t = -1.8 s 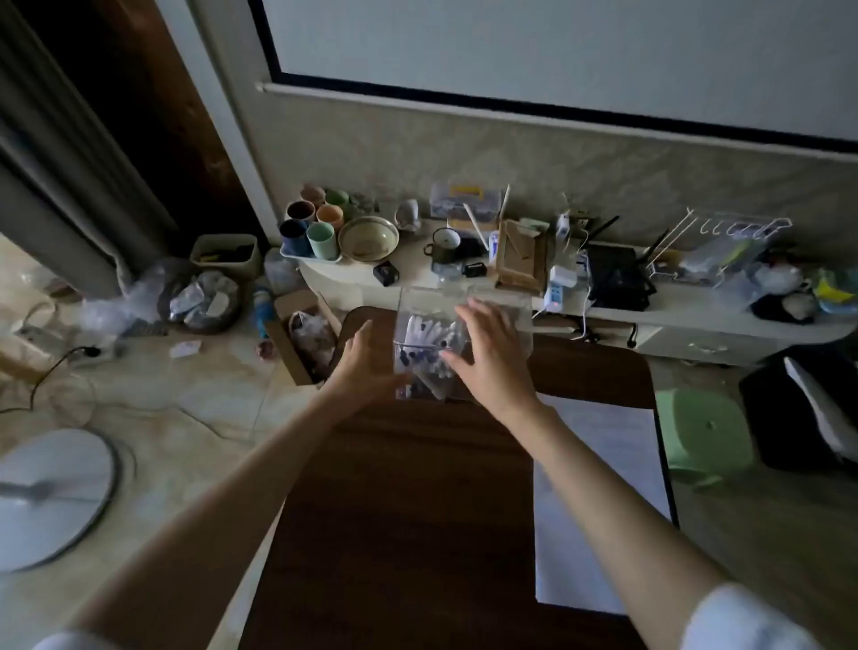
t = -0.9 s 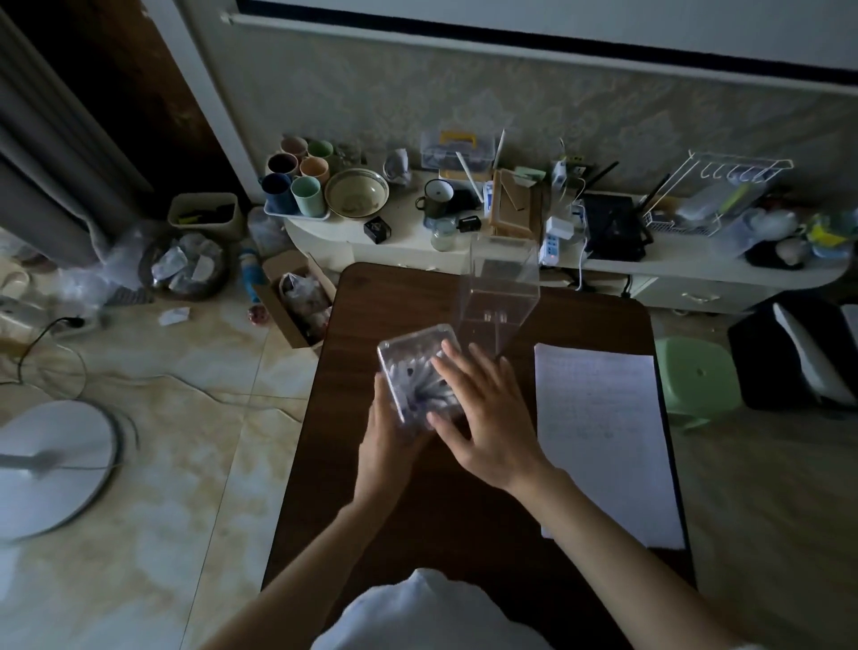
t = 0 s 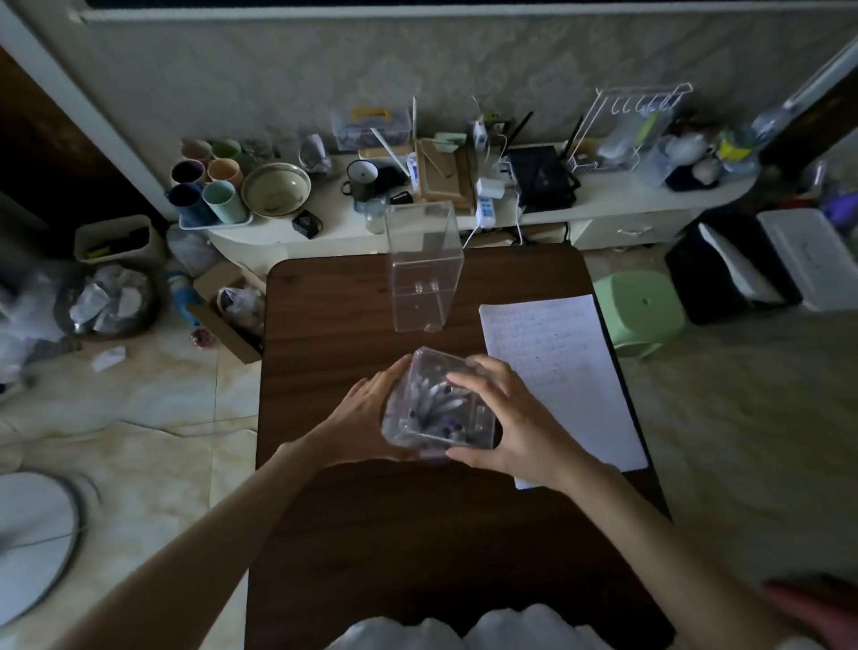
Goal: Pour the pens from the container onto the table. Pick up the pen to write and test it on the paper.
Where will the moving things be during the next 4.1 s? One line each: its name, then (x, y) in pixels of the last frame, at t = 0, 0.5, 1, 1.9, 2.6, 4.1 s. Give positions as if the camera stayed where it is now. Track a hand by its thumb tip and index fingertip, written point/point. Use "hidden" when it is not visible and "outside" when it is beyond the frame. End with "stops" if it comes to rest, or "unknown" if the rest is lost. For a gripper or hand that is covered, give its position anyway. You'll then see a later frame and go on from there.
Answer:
clear plastic pen container: (440, 405) (409, 402) (415, 401) (398, 375) (453, 353) (324, 255)
bunch of assorted pens: (436, 409) (374, 406) (379, 405) (420, 414) (437, 429) (437, 429)
left hand: (428, 455)/(411, 359) (418, 439)/(438, 350) (427, 432)/(456, 353) (409, 421)/(445, 329) (420, 397)/(429, 290) (319, 300)/(293, 257)
right hand: (447, 453)/(450, 371) (518, 449)/(503, 377) (511, 452)/(503, 380) (494, 451)/(495, 370) (507, 401)/(526, 302) (330, 289)/(348, 247)

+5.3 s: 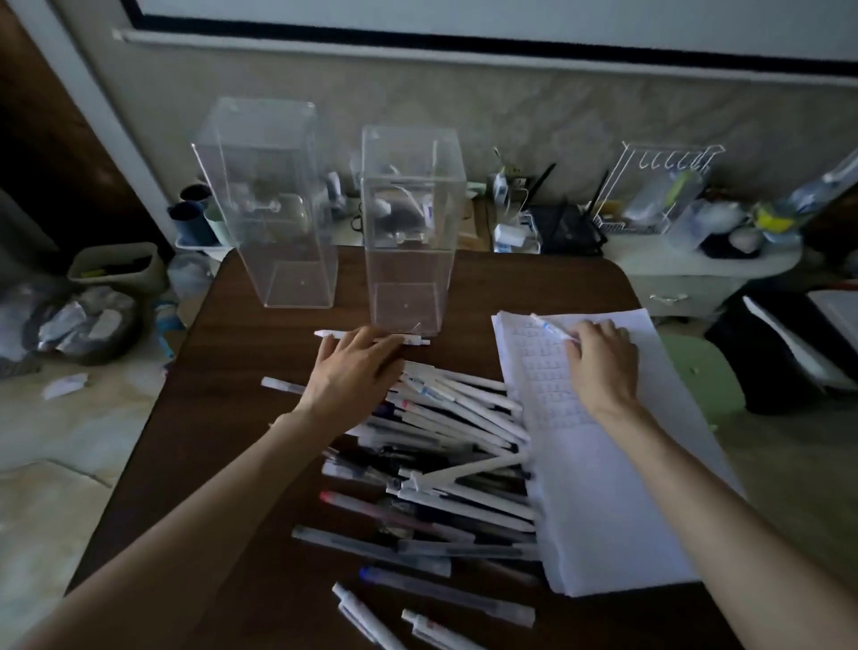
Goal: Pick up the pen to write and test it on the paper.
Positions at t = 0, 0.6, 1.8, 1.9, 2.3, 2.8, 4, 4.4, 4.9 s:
bunch of assorted pens: (436, 449) (434, 455) (386, 363) (392, 367) (381, 375) stops
white paper sheets with writing: (603, 442) (603, 442) (603, 442) (601, 448) (597, 439) (614, 573) (626, 609) (620, 601) (623, 580)
white click pen with orange label: (369, 620) (369, 620) (296, 484) (317, 491) (356, 482) (356, 482) (356, 482) (356, 482) (373, 485)
white click pen with orange label: (442, 634) (442, 634) (437, 401) (445, 414) (414, 464) stops
white pen: (559, 331) (435, 367) hidden hidden hidden hidden hidden hidden hidden
left hand: (401, 353)/(405, 329) (420, 575)/(419, 472) (426, 425)/(443, 374) (446, 437)/(459, 381) (562, 574)/(556, 471) (558, 599)/(550, 498) outside outside (363, 492)/(359, 453)
right hand: (572, 339)/(576, 337) (467, 363)/(457, 333) (597, 466)/(593, 427) (599, 415)/(593, 381) (569, 331)/(571, 310) (600, 418)/(594, 398) (617, 485)/(617, 441) (549, 503)/(539, 458) (518, 502)/(508, 457)

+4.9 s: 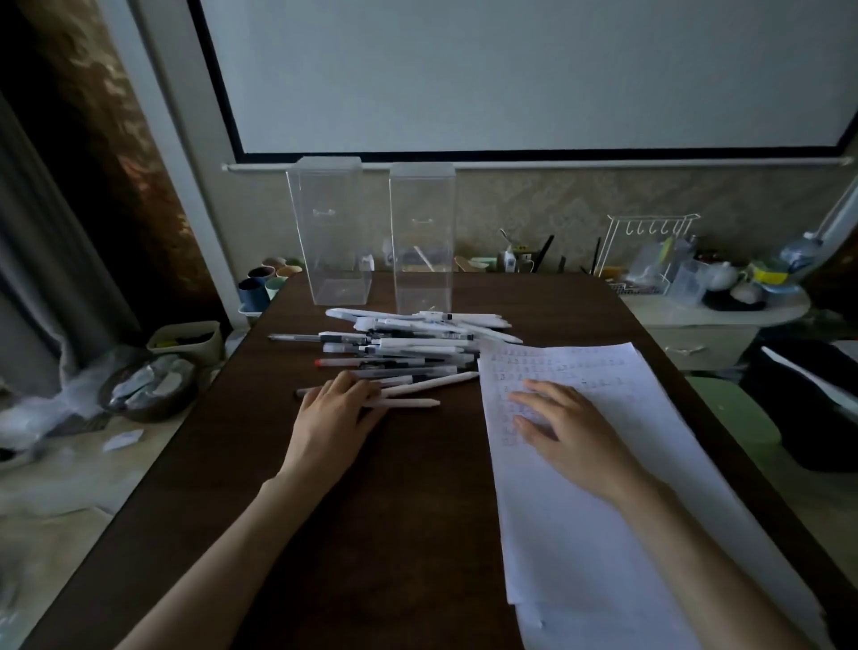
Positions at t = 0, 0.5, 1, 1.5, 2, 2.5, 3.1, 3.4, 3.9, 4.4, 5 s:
white click pen with orange label: (393, 402) (409, 397) (582, 402) (629, 384) (574, 416) (576, 417) (573, 418) (578, 424) (491, 453) (328, 437) (309, 428)
white click pen with orange label: (432, 383) (432, 383) (432, 383) (432, 383) (432, 383) (432, 383) (432, 383) (432, 383) (432, 383) (413, 391) (442, 365)
left hand: (384, 404)/(382, 378) (400, 410)/(398, 396) (508, 518)/(514, 448) (521, 574)/(554, 499) (525, 576)/(553, 496) (524, 571)/(543, 494) (518, 569)/(536, 500) (520, 568)/(541, 501) (506, 534)/(517, 473) (356, 489)/(353, 448) (368, 492)/(374, 451)
right hand: (513, 414)/(504, 386) (507, 395)/(514, 350) (514, 408)/(561, 422) (598, 353)/(575, 356) (520, 421)/(541, 431) (524, 426)/(548, 435) (521, 429)/(548, 438) (506, 407)/(527, 419) (509, 429)/(485, 396) (443, 388)/(428, 372) (409, 376)/(428, 375)

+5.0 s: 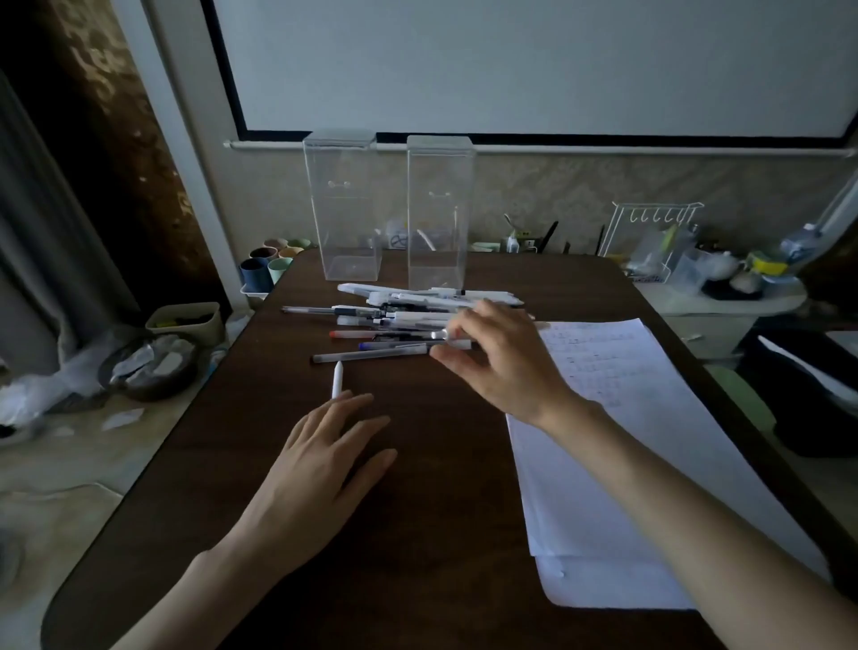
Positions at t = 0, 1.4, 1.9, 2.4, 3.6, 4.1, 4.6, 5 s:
white click pen with orange label: (337, 389) (351, 406) (351, 406) (351, 406) (351, 406) (324, 395) (338, 407) (338, 407)
white click pen with orange label: (463, 332) (597, 389) (601, 385) (601, 385) (400, 402) (335, 403) (349, 404) (349, 404)
translucent pen with black end: (371, 354) (371, 354) (371, 354) (371, 354) (371, 354) (363, 354) (543, 318) (588, 370)
left hand: (395, 450)/(396, 416) (552, 524)/(581, 462) (553, 526)/(583, 462) (554, 527)/(584, 462) (430, 455)/(413, 411) (375, 445)/(353, 402) (408, 438)/(391, 406) (554, 409)/(534, 413)
right hand: (433, 340)/(449, 342) (547, 393)/(573, 403) (550, 393)/(578, 400) (548, 397)/(579, 404) (513, 404)/(494, 379) (382, 350)/(379, 334) (513, 339)/(521, 342) (549, 389)/(557, 402)

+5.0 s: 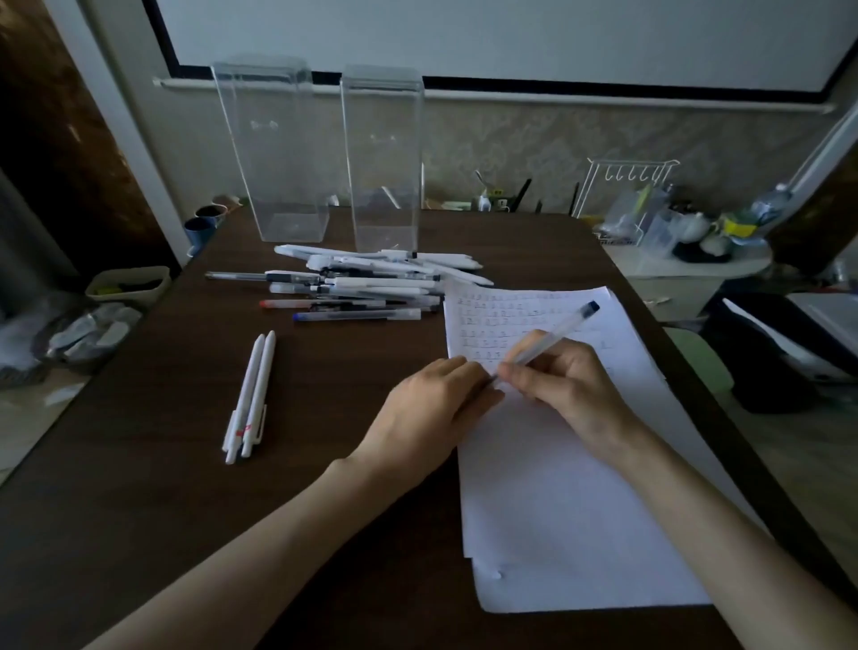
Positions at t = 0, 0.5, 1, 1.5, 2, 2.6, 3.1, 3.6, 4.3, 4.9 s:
translucent pen with black end: (539, 346) (542, 354) (574, 344) (557, 356) (559, 355) (554, 363) (671, 363) outside hidden hidden
left hand: (501, 390)/(482, 392) (494, 386)/(495, 395) (491, 477)/(489, 415) (490, 474)/(487, 415) (443, 418)/(464, 388) (474, 409)/(463, 388) (555, 420)/(555, 396) outside/(845, 592) outside/(771, 553) (420, 394)/(408, 373)
right hand: (495, 367)/(504, 382) (494, 369)/(492, 378) (497, 353)/(526, 369) (501, 372)/(534, 381) (499, 372)/(528, 385) (479, 361)/(502, 372) (565, 348)/(619, 388) (825, 492)/outside outside (503, 351)/(494, 350)

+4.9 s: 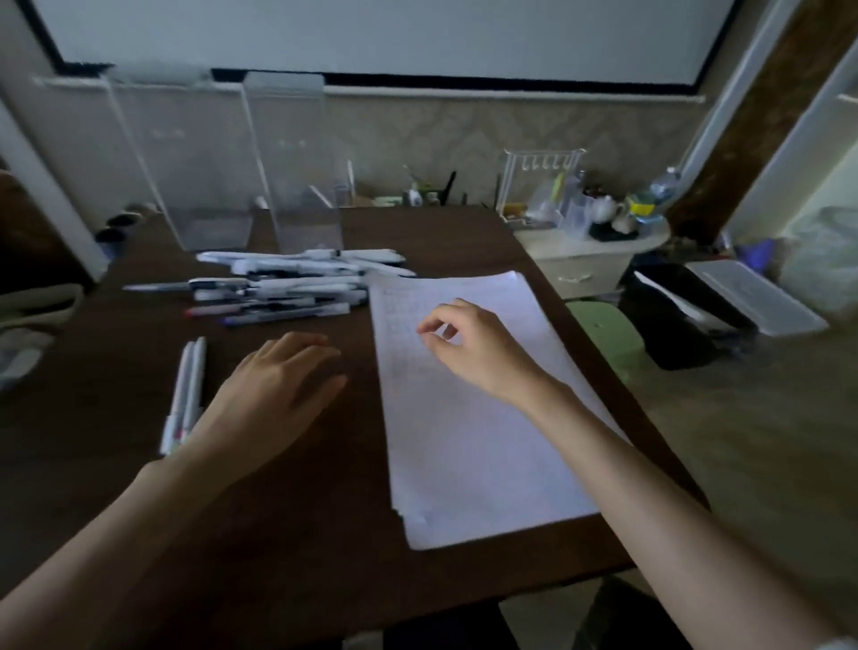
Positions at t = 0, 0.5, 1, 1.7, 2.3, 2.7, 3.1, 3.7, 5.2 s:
translucent pen with blue end: (286, 315) (291, 318) (363, 277) (461, 331) (461, 333) (512, 312) (488, 336) (486, 335) (711, 388)
left hand: (349, 378)/(340, 362) (299, 402)/(307, 374) (301, 402)/(305, 378) (385, 368)/(394, 342) (398, 368)/(402, 369) (423, 419)/(418, 370) (428, 441)/(424, 391) (368, 379)/(376, 369) (649, 449)/(639, 441)
right hand: (425, 334)/(418, 334) (309, 308)/(312, 293) (377, 287)/(382, 285) (394, 342)/(397, 345) (392, 348)/(416, 355) (436, 310)/(454, 328) (421, 349)/(450, 355) (426, 350)/(447, 356) (660, 372)/(706, 421)

